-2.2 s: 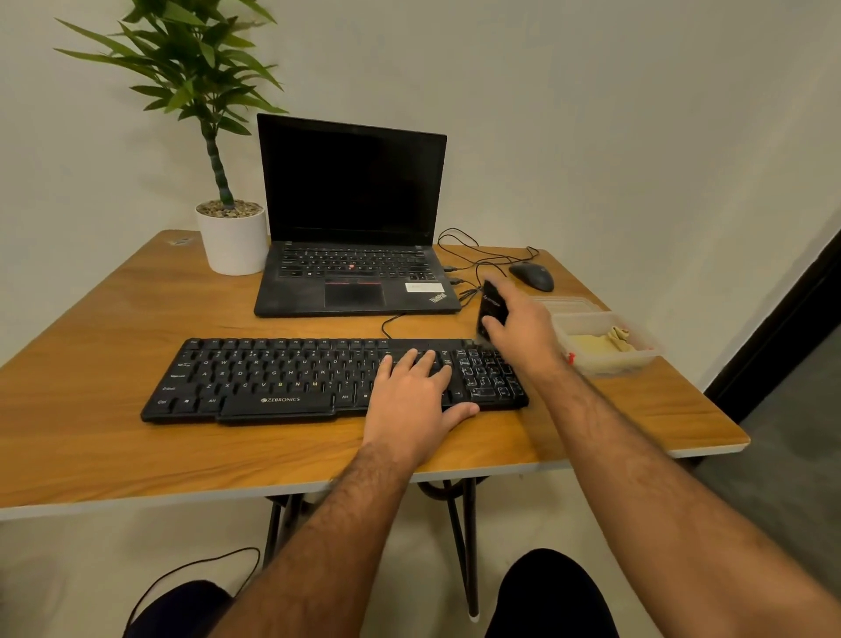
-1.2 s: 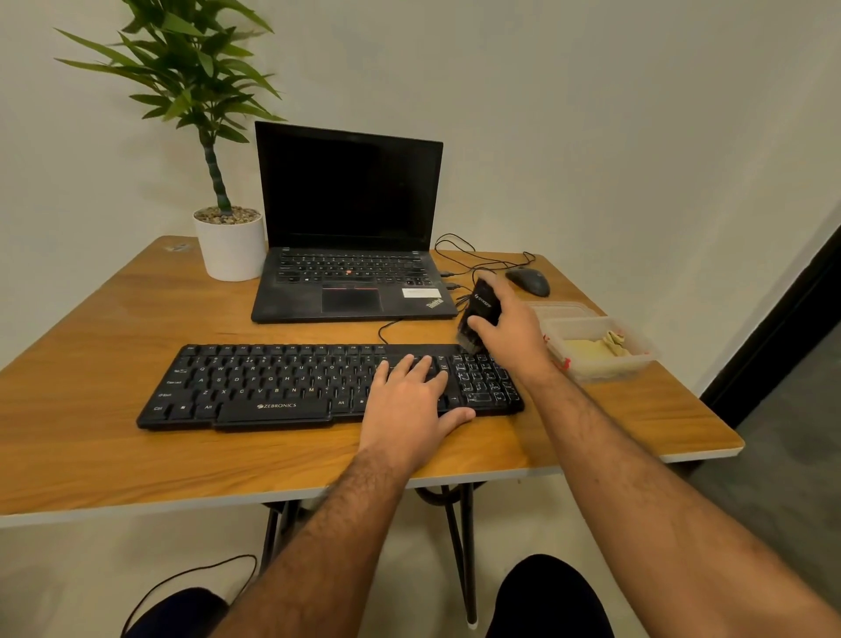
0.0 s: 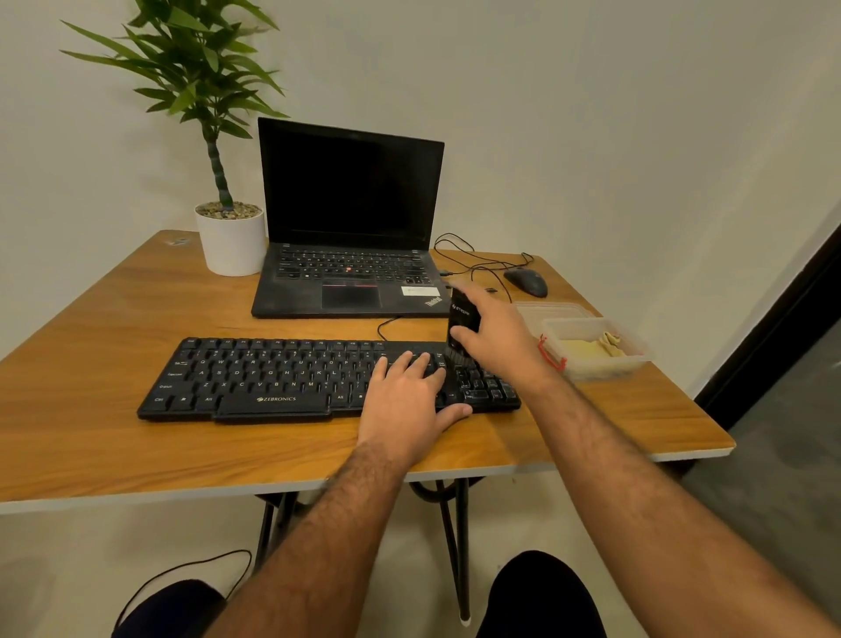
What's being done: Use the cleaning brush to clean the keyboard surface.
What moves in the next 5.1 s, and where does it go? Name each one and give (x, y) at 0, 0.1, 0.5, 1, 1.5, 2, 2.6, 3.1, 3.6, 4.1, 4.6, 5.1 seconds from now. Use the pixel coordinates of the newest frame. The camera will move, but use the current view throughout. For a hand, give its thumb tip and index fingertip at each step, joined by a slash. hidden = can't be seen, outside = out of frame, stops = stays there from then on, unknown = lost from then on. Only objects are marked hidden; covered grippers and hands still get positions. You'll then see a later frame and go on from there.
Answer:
black cleaning brush: (463, 324) (465, 336) (465, 345) (475, 348) (482, 353) (483, 360) (525, 360) (523, 363) (518, 345) (484, 344) (514, 336) (503, 310)
right hand: (454, 326)/(453, 272) (457, 340)/(454, 288) (460, 349)/(449, 296) (470, 349)/(454, 298) (473, 356)/(473, 299) (475, 367)/(480, 307) (516, 364)/(526, 309) (517, 366)/(533, 312) (508, 346)/(516, 295) (477, 347)/(479, 294) (508, 337)/(512, 287) (497, 314)/(498, 265)

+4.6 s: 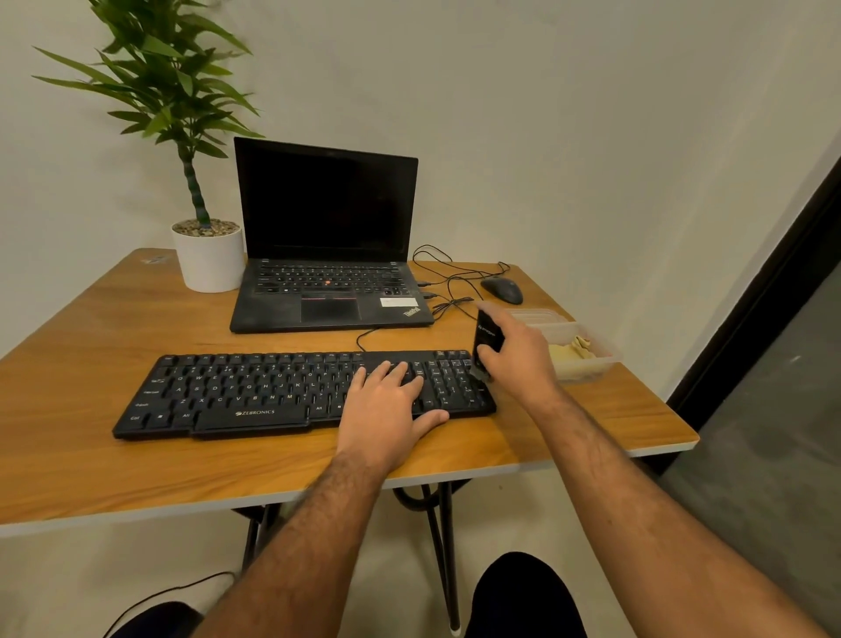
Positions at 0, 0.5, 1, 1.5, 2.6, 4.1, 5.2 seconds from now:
black cleaning brush: (488, 342) (476, 317) (469, 331) (481, 323) (475, 324) (511, 375) (484, 378)
right hand: (481, 343)/(483, 295) (471, 322)/(470, 275) (466, 330)/(450, 287) (475, 325)/(473, 280) (471, 327)/(475, 281) (504, 378)/(523, 328) (474, 384)/(476, 326)

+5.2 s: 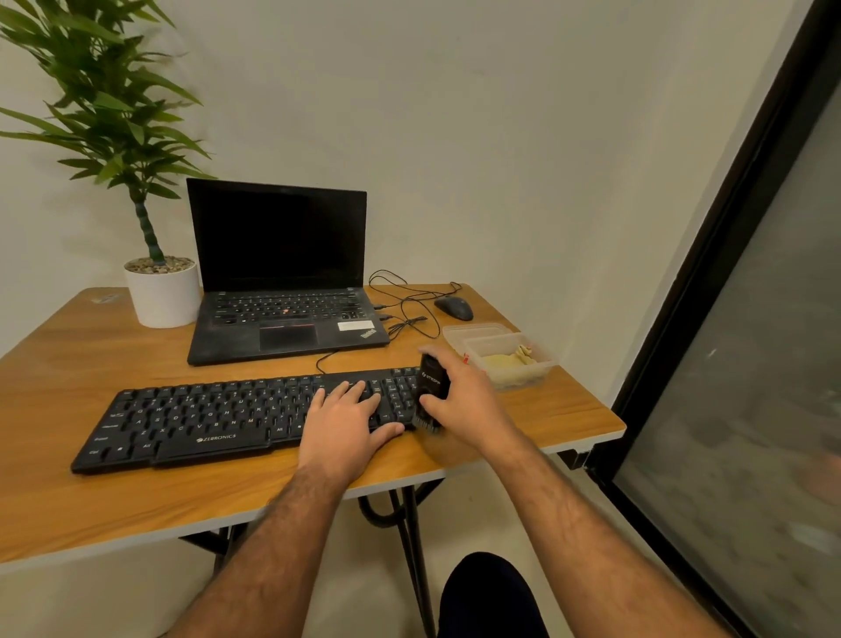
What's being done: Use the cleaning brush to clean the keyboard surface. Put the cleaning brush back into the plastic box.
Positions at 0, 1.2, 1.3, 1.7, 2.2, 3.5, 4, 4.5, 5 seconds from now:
black cleaning brush: (431, 388) (403, 406) (398, 411) (398, 423) (407, 402) (526, 366) (558, 397) (544, 392) (540, 395)
left hand: (403, 419)/(378, 388) (384, 403)/(398, 415) (379, 408)/(392, 410) (386, 405)/(392, 389) (403, 382)/(408, 371) (524, 405)/(500, 353) (553, 415)/(531, 383) (548, 402)/(529, 382) (487, 335)/(473, 326)
right hand: (423, 394)/(421, 342) (419, 394)/(441, 403) (409, 404)/(429, 410) (408, 386)/(390, 395) (413, 363)/(400, 368) (556, 344)/(549, 356) (579, 390)/(575, 403) (564, 381)/(562, 399) (521, 342)/(513, 338)

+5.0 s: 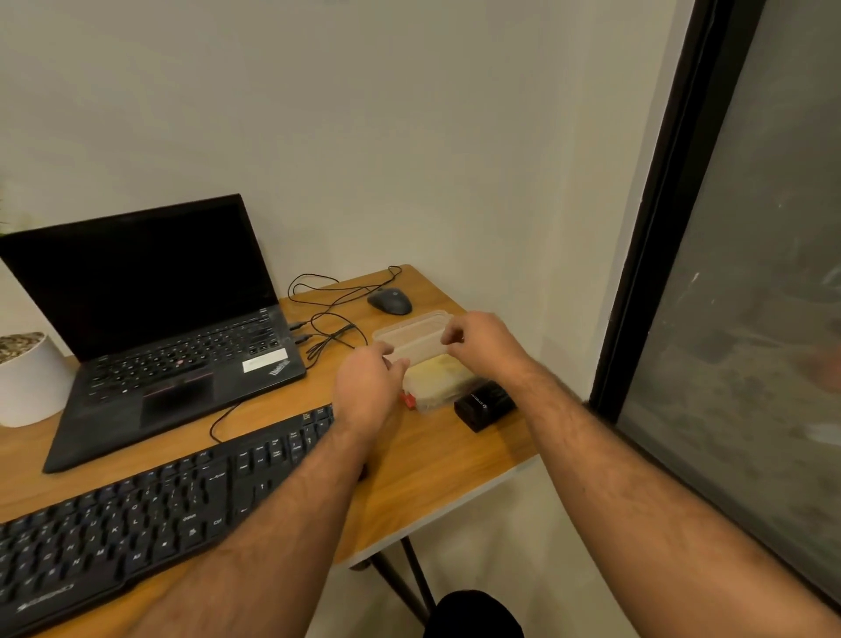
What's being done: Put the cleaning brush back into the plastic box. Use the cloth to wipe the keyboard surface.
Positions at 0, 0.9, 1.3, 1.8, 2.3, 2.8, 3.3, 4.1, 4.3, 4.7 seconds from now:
yellow cloth: (435, 374) (420, 377) (421, 354) (351, 327) (219, 448) (90, 567) (26, 596) outside outside outside
left hand: (404, 349)/(389, 339) (401, 360)/(400, 372) (399, 347)/(393, 355) (354, 311)/(345, 302) (179, 347)/(239, 366) (65, 503)/(90, 479) outside outside outside outside
right hand: (451, 345)/(441, 341) (430, 371)/(415, 365) (430, 344)/(420, 333) (373, 320)/(352, 291) (225, 417)/(244, 379) (30, 549)/(88, 492) outside/(8, 547) outside outside outside

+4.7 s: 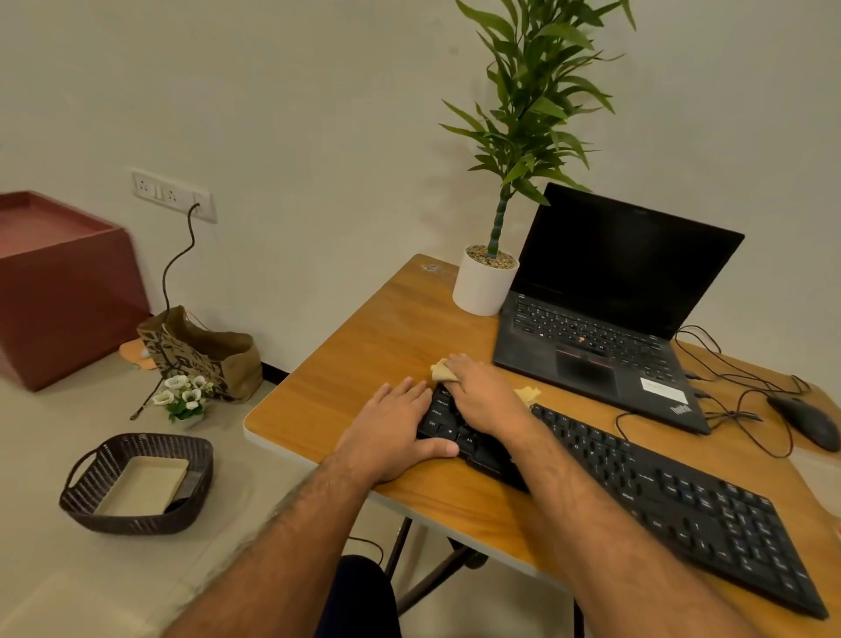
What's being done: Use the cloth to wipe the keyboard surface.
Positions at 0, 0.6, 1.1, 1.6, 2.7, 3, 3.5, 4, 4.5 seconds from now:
yellow cloth: (473, 381) (463, 377) (481, 394) (483, 398) (480, 417) (483, 422) (488, 434) (519, 389) (485, 374)
left hand: (459, 441)/(433, 380) (458, 444)/(433, 383) (457, 438)/(437, 388) (453, 435)/(437, 390) (450, 441)/(426, 382) (446, 435)/(426, 379) (440, 429)/(426, 377) (464, 444)/(434, 374) (457, 436)/(438, 380)
right hand: (448, 378)/(443, 359) (444, 367)/(440, 371) (442, 391)/(432, 366) (446, 402)/(435, 372) (443, 432)/(421, 399) (443, 436)/(422, 405) (454, 451)/(429, 422) (518, 381)/(499, 386) (478, 377)/(469, 381)

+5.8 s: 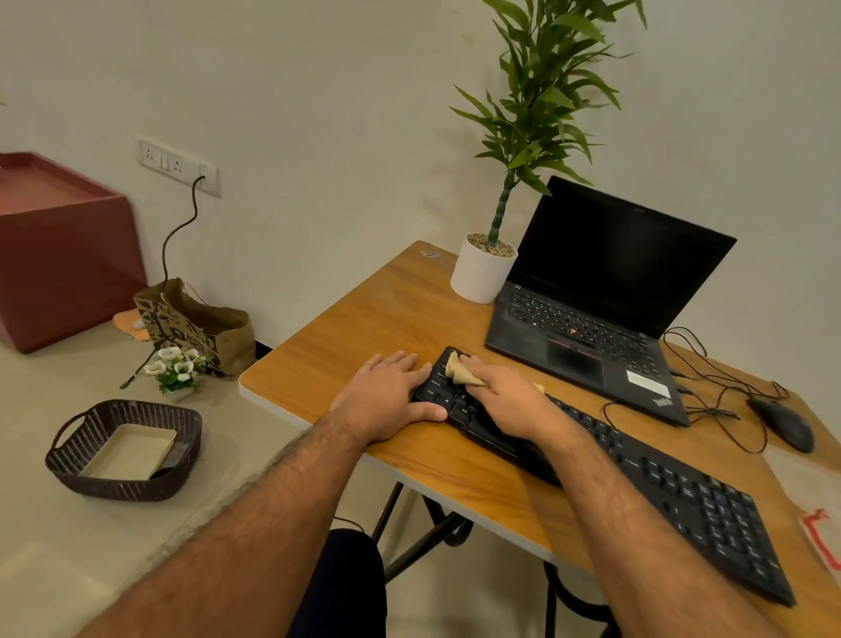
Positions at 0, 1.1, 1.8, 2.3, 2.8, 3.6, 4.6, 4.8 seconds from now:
yellow cloth: (473, 375) (493, 407) (503, 433) (517, 366) (488, 368) (492, 369) (503, 394) (512, 398)
left hand: (446, 406)/(430, 358) (443, 404)/(430, 357) (447, 405)/(428, 357) (472, 426)/(435, 351) (468, 419)/(435, 354) stops
right hand: (469, 383)/(458, 355) (464, 412)/(447, 382) (477, 444)/(451, 412) (517, 345)/(500, 349) (487, 369)/(468, 366) (489, 372)/(473, 372) (488, 394)/(477, 368) (481, 392)/(476, 364)

